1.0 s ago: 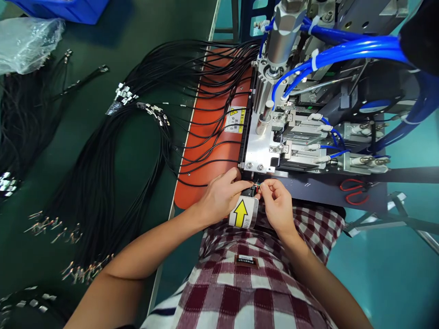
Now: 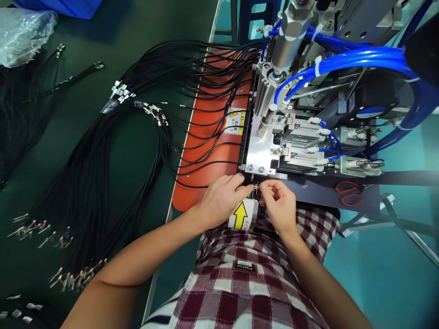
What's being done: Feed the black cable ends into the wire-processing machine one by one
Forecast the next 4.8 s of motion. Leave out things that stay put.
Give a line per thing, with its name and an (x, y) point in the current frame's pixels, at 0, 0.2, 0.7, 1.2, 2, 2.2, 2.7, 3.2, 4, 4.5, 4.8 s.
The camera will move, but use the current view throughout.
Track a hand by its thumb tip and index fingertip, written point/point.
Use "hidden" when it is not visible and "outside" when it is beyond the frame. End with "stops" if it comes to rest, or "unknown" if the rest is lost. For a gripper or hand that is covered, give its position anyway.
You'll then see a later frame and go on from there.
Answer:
right hand: (261, 184)/(261, 187) (261, 183)/(260, 188) (263, 183)/(261, 187) (264, 184)/(263, 189) (264, 192)/(262, 191) (264, 192)/(262, 192) (263, 185)/(262, 191) stops

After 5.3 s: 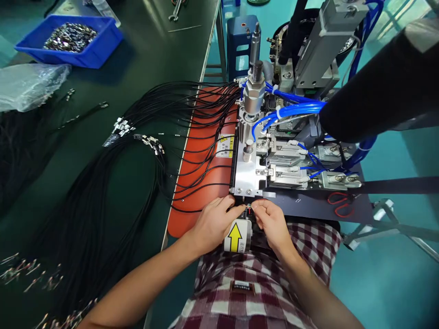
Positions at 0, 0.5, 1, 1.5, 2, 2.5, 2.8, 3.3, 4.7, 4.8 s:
black cable with stripped wire ends: (187, 211) (186, 212) (187, 212) (187, 209) (188, 211) (189, 212) (190, 213) (190, 213) (219, 189) (193, 195)
left hand: (238, 214)/(244, 207) (239, 215)/(244, 207) (239, 215)/(244, 207) (236, 210)/(245, 207) (234, 216)/(244, 207) (236, 214)/(245, 206) (239, 216)/(246, 207) (236, 214)/(246, 206) (209, 205)/(216, 190) (172, 209)/(175, 201)
right hand: (253, 203)/(252, 210) (250, 212)/(250, 217) (253, 207)/(254, 213) (253, 205)/(252, 211) (252, 201)/(251, 208) (253, 202)/(251, 209) (258, 200)/(252, 210) (252, 202)/(252, 208) (273, 222)/(270, 222) (277, 223)/(274, 223)

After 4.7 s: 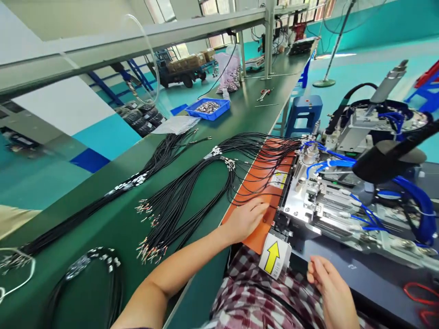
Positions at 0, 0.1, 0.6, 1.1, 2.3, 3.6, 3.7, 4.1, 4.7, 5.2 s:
black cable with stripped wire ends: (269, 206) (249, 204) stops
black cable with stripped wire ends: hidden hidden hidden (205, 237) (194, 218) (245, 230) (247, 234) (244, 225) stops
left hand: (259, 215)/(266, 207) (232, 208)/(235, 204) (204, 201)/(207, 197) (211, 208)/(213, 212) (212, 200)/(207, 201) (239, 233)/(245, 228) (247, 240)/(253, 232) (273, 256)/(275, 260) (284, 248)/(287, 244) (284, 238)/(288, 246)
right hand: (313, 259)/(309, 262) (317, 263)/(314, 266) (311, 262)/(307, 266) (285, 269)/(282, 272) (198, 208)/(202, 206) (286, 265)/(282, 261) (285, 271)/(283, 260) (281, 289)/(280, 262) (294, 248)/(291, 253) (297, 244)/(294, 247)

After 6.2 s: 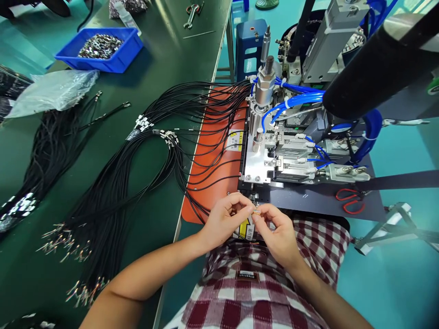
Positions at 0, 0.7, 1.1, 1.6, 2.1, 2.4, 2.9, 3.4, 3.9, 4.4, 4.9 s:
black cable with stripped wire ends: (203, 207) (204, 210) (204, 209) (204, 209) (203, 209) (203, 209) (204, 209) (203, 209) (203, 200) stops
left hand: (257, 208)/(256, 212) (258, 208)/(253, 211) (256, 206)/(251, 210) (256, 207)/(251, 211) (256, 206)/(251, 212) (254, 206)/(251, 212) (255, 206)/(251, 211) (259, 212)/(254, 217) (246, 203)/(255, 200) (245, 200)/(253, 195) (246, 200)/(253, 194)
right hand: (254, 214)/(253, 218) (258, 212)/(257, 213) (255, 210)/(256, 215) (254, 209)/(256, 213) (256, 209)/(256, 211) (255, 209)/(256, 213) (258, 207)/(257, 212) (257, 212)/(259, 221) (263, 196)/(265, 205) (261, 194)/(262, 201) (262, 194)/(261, 200)

